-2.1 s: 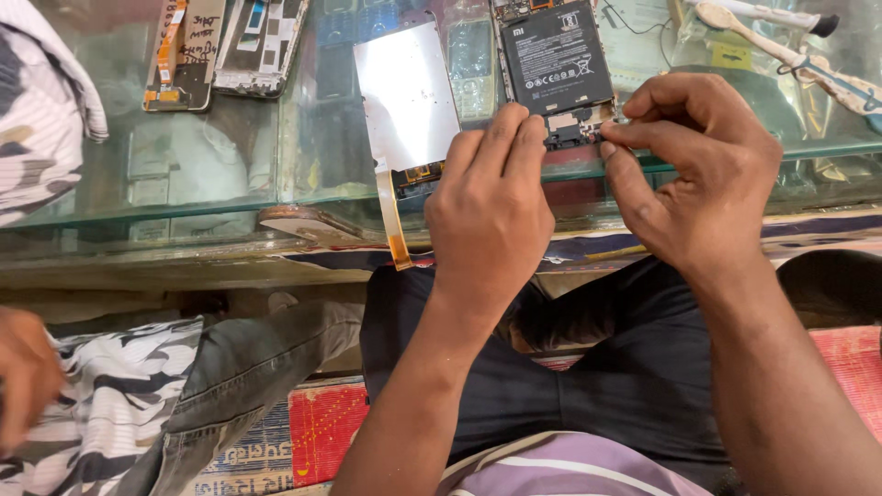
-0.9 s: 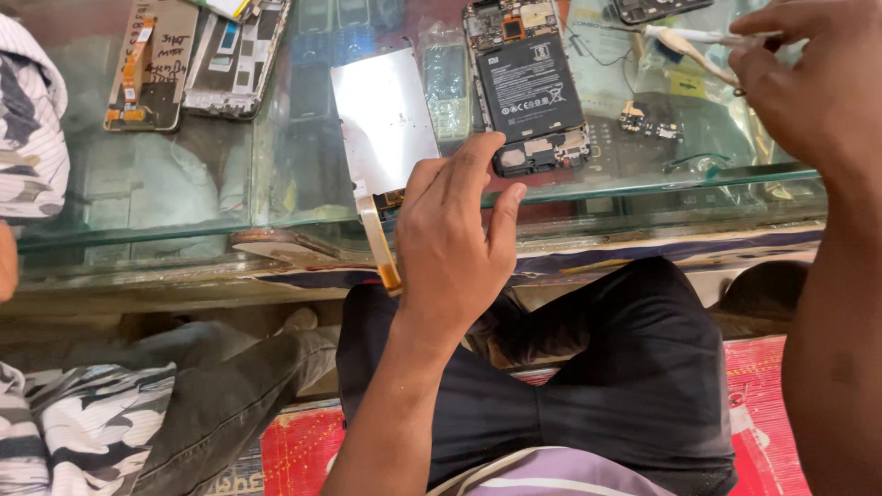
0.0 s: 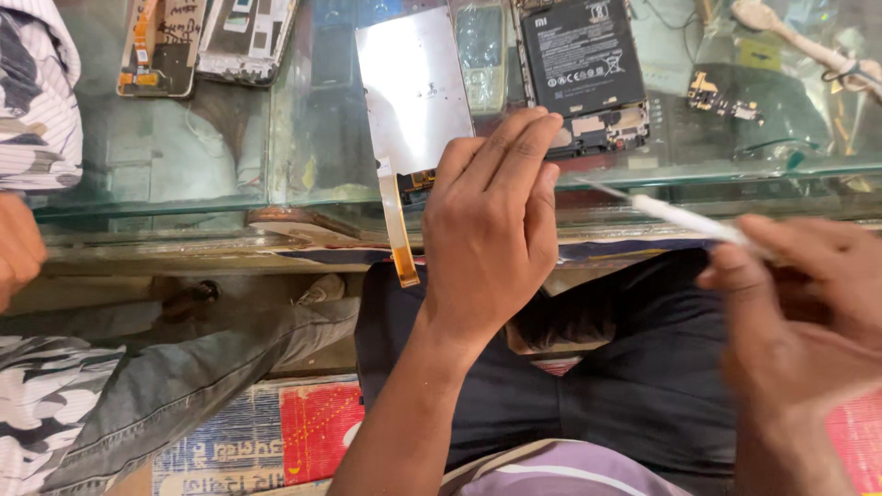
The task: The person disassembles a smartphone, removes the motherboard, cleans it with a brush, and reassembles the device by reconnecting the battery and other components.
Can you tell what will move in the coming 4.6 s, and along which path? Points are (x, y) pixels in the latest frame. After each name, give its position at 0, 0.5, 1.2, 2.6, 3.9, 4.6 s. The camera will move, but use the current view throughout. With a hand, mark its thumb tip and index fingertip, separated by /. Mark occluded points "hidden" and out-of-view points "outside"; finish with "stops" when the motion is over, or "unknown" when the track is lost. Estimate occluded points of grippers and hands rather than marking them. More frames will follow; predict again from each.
white-handled screwdriver: (682, 219) (655, 227) (610, 224) (760, 246) (807, 142) (714, 202)
small black circuit board: (724, 101) (724, 101) (724, 101) (724, 101) (724, 101) (675, 128)
left hand: (542, 171)/(547, 123) (529, 186)/(557, 135) (548, 176)/(563, 130) (550, 180)/(568, 148) (582, 195)/(565, 157) (549, 204)/(551, 175)
right hand: (748, 246)/(764, 227) (687, 253)/(701, 233) (627, 259)/(634, 229) (721, 270)/(741, 257) (769, 139)/(783, 120) (704, 163)/(713, 143)

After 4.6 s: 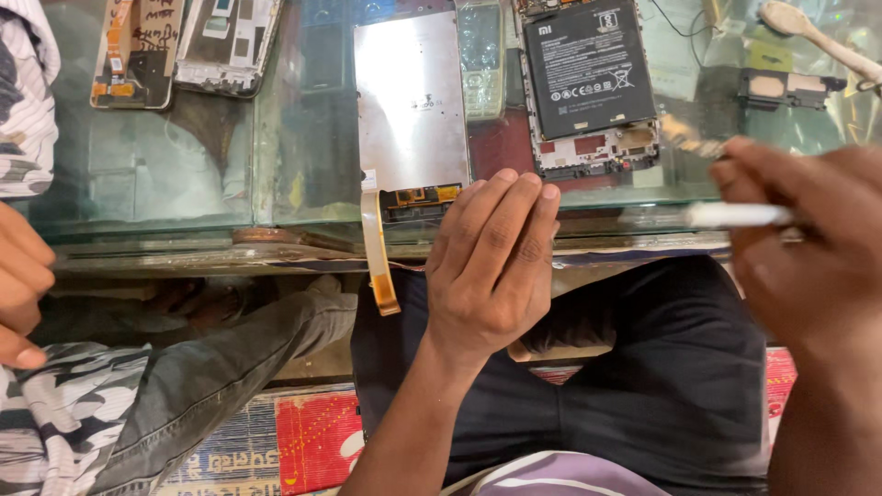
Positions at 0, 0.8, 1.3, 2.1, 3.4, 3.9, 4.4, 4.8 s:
white-handled screwdriver: (730, 216) (603, 228) (654, 180) (666, 150) (654, 153) (656, 154) (650, 151) (655, 136)
small black circuit board: (692, 139) (572, 159) (587, 159) (602, 154) stops
left hand: (551, 215)/(554, 186) (545, 218)/(551, 171) (559, 212)/(552, 155) (559, 185)/(577, 149) (568, 186)/(583, 157) (563, 186)/(585, 153) (558, 182)/(573, 157) (560, 183)/(578, 156)
right hand: (720, 171)/(732, 149) (637, 208)/(610, 158) (643, 168)/(643, 126) (648, 156)/(665, 132) (643, 165)/(656, 132) (634, 171)/(659, 132) (637, 167)/(658, 133) (650, 165)/(653, 131)

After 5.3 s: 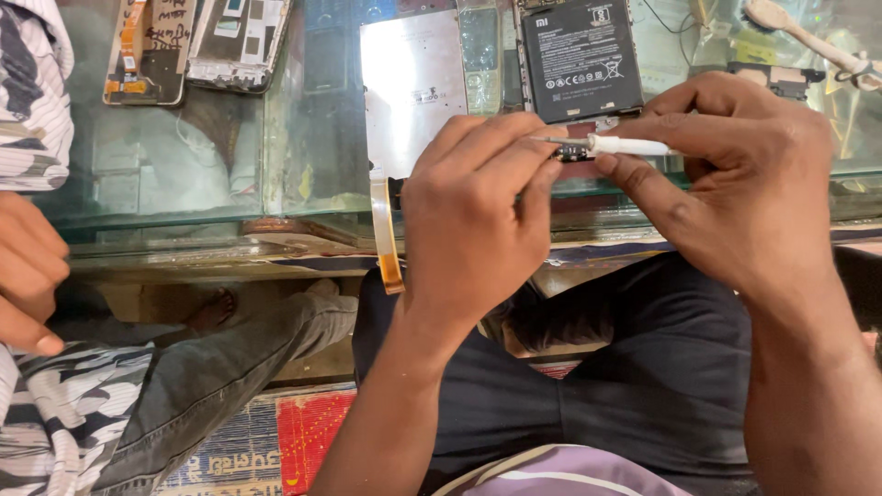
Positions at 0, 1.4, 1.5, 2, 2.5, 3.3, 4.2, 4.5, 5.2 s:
white-handled screwdriver: (626, 146) (633, 132) (632, 131) (625, 137) (629, 140) (688, 99) (678, 112) (669, 118) (633, 148)
small black circuit board: (571, 150) (573, 146) (575, 145) (569, 146) (570, 148) (612, 107) (604, 135) (597, 137) (570, 148)
left hand: (546, 157)/(551, 145) (529, 157)/(545, 134) (533, 168)/(549, 140) (550, 182)/(547, 143) (537, 163)/(540, 126) (537, 166)/(551, 126) (542, 178)/(558, 143) (537, 171)/(552, 133) (554, 200)/(545, 165)
right hand: (610, 154)/(615, 120) (614, 149)/(629, 119) (615, 153)/(631, 121) (606, 156)/(621, 118) (617, 141)/(623, 120) (660, 107)/(661, 97) (644, 129)/(654, 114) (644, 131)/(645, 118) (620, 142)/(616, 125)

